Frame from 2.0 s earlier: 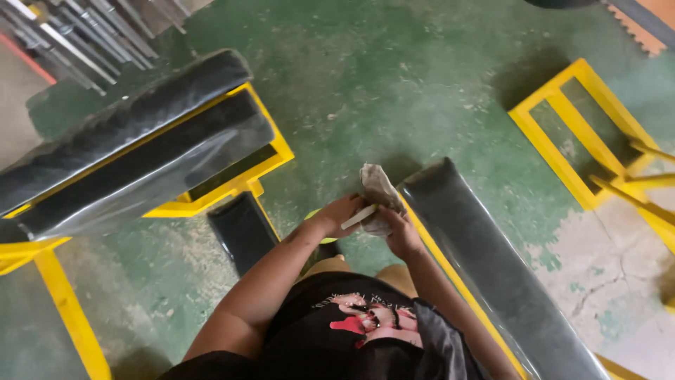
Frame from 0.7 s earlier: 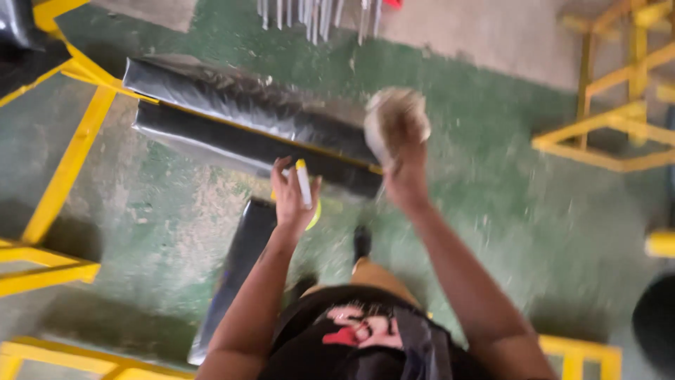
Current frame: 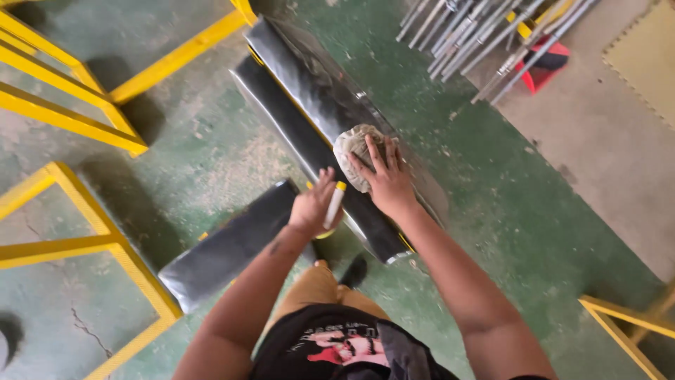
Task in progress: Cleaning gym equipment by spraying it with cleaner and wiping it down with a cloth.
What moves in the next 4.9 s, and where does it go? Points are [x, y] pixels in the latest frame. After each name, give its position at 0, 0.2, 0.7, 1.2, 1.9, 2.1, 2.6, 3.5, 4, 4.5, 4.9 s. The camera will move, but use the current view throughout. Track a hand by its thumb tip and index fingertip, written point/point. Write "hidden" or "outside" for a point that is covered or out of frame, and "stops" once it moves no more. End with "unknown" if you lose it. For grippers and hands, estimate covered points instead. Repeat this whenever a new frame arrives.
yellow-green spray bottle with white trigger head: [333, 209] [332, 208] [337, 209] [348, 198] [352, 196] [348, 197] [353, 203] [423, 240] [452, 239] [443, 235] [445, 232]
dirty beige cleaning cloth: [359, 154] [328, 116] [281, 37] [342, 80] [433, 219] [409, 203] [334, 123] [394, 159] [444, 198] [418, 182] [386, 151]
left hand: [340, 210]/[336, 183] [338, 205]/[328, 169] [336, 207]/[336, 182] [337, 205]/[337, 179] [365, 194]/[340, 177] [357, 195]/[336, 177] [358, 199]/[343, 183] [429, 229]/[407, 227] [463, 226]/[423, 229] [454, 226]/[413, 230] [453, 223]/[417, 229]
right hand: [371, 182]/[349, 153] [338, 145]/[317, 113] [288, 53]/[291, 24] [346, 98]/[352, 97] [450, 241]/[436, 220] [432, 227]/[409, 208] [355, 133]/[327, 119] [418, 169]/[401, 165] [463, 215]/[446, 198] [430, 203]/[418, 178] [399, 168]/[387, 147]

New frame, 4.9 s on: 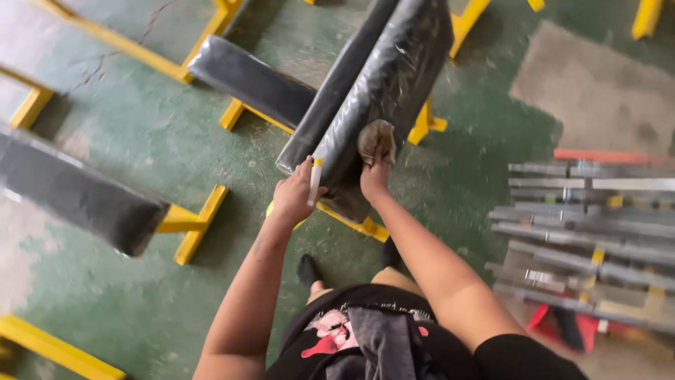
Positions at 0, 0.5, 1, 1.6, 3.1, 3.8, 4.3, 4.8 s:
yellow-green spray bottle with white trigger head: [314, 187] [316, 198] [320, 195] [365, 205] [393, 132] [362, 178] [355, 183] [351, 173]
dirty beige cleaning cloth: [377, 141] [405, 103] [363, 162] [366, 154] outside [393, 29] [310, 139] [320, 103]
left hand: [325, 192]/[306, 158] [325, 187]/[300, 173] [326, 188]/[302, 174] [372, 203]/[356, 183] [398, 129]/[383, 117] [374, 175]/[364, 162] [369, 184]/[359, 169] [361, 167]/[353, 156]
right hand: [368, 162]/[381, 141] [401, 122]/[407, 100] [359, 185]/[361, 160] [345, 185]/[366, 150] outside [410, 38]/[403, 38] [322, 148]/[304, 149] [339, 90]/[323, 100]

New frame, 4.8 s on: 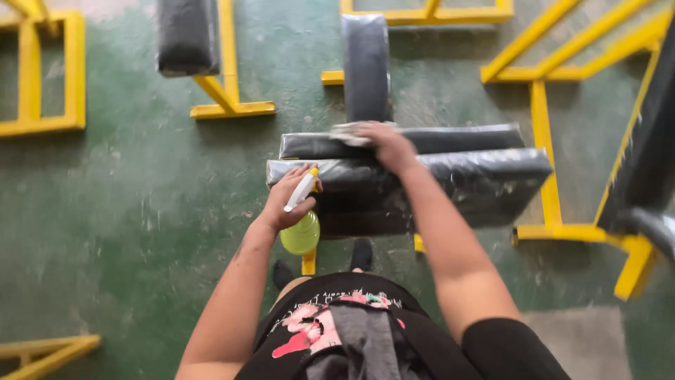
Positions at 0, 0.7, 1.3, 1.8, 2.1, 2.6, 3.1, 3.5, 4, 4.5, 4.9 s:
yellow-green spray bottle with white trigger head: [299, 196] [309, 194] [307, 196] [307, 189] [312, 188] [277, 260] [180, 357] outside [71, 342] [5, 311] outside
dirty beige cleaning cloth: [355, 134] [373, 124] [415, 127] [491, 133] [368, 145] [272, 232] [163, 333] [109, 371] [53, 313] outside outside
left hand: [311, 202]/[316, 189] [323, 197]/[325, 175] [320, 196]/[323, 181] [321, 193]/[325, 177] [328, 192]/[327, 183] [284, 269]/[279, 250] [182, 366]/[180, 355] outside [84, 344]/[59, 329] [22, 305]/outside outside
right hand: [379, 143]/[359, 134] [391, 121]/[383, 123] [430, 126]/[424, 126] [484, 143]/[479, 139] [373, 164]/[357, 150] [291, 250]/[279, 232] [170, 339]/[165, 327] [109, 372]/[115, 371] [50, 312]/[61, 312] outside outside

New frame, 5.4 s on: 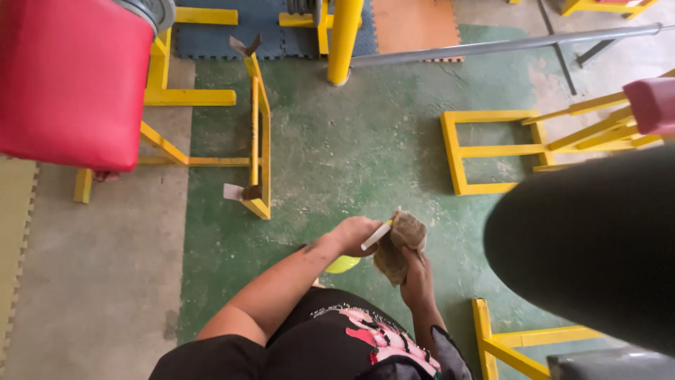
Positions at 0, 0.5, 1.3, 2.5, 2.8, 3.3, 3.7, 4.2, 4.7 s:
yellow-green spray bottle with white trigger head: [374, 236] [333, 180] [352, 95] outside outside outside outside outside outside
dirty beige cleaning cloth: [401, 244] [361, 179] [374, 81] outside outside outside outside outside outside
left hand: [378, 245]/[380, 234] [337, 191]/[343, 167] [358, 102]/[356, 81] outside outside outside outside outside outside
right hand: [406, 249]/[397, 238] [367, 180]/[359, 174] [388, 82]/[376, 81] outside outside outside outside outside outside

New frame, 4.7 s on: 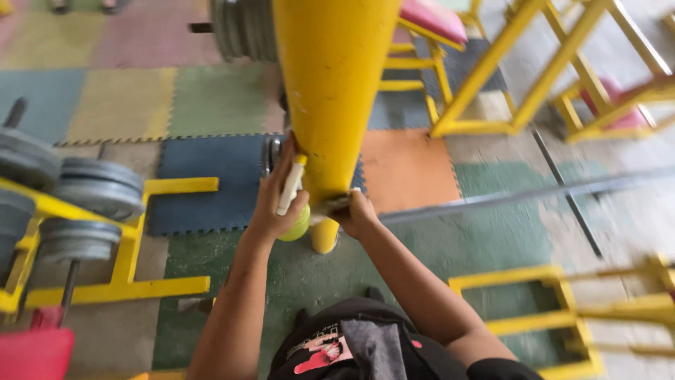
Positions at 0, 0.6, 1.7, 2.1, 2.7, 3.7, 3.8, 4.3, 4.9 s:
yellow-green spray bottle with white trigger head: [290, 191] [261, 233] [246, 280] [257, 283] [264, 274] [294, 267] [304, 264] [359, 266] [474, 273]
dirty beige cleaning cloth: [335, 205] [332, 158] [308, 191] [311, 232] [317, 238] [347, 209] [344, 207] [428, 243] [507, 267]
left hand: [298, 189]/[292, 135] [271, 231]/[270, 193] [254, 280]/[246, 253] [263, 281]/[260, 260] [269, 274]/[268, 252] [301, 272]/[305, 244] [310, 267]/[313, 241] [370, 268]/[378, 257] [482, 279]/[489, 265]
right hand: [347, 191]/[332, 191] [313, 179]/[339, 147] [303, 211]/[301, 192] [317, 241]/[304, 230] [332, 210]/[323, 211] [353, 198]/[340, 202] [354, 205]/[343, 204] [467, 256]/[443, 236] [535, 273]/[505, 259]

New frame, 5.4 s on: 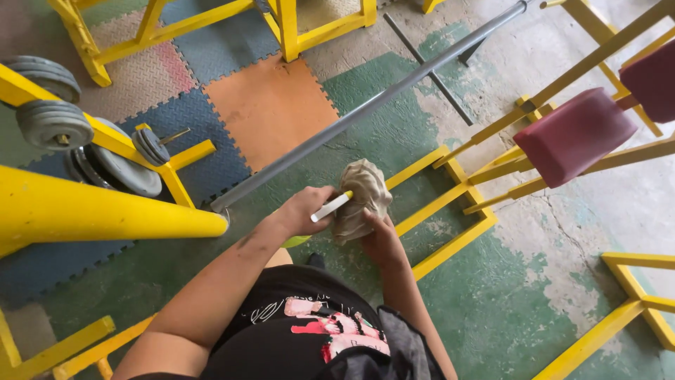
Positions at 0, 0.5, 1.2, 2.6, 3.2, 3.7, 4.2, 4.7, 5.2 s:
yellow-green spray bottle with white trigger head: [328, 208] [340, 177] [293, 71] outside outside outside outside outside outside
dirty beige cleaning cloth: [362, 197] [373, 177] [326, 74] outside outside outside outside outside outside
left hand: [331, 212]/[336, 197] [342, 187]/[353, 170] [297, 76]/[305, 58] outside outside outside outside outside outside
right hand: [367, 210]/[356, 197] [374, 190]/[364, 181] [326, 87]/[322, 79] outside outside outside outside outside outside

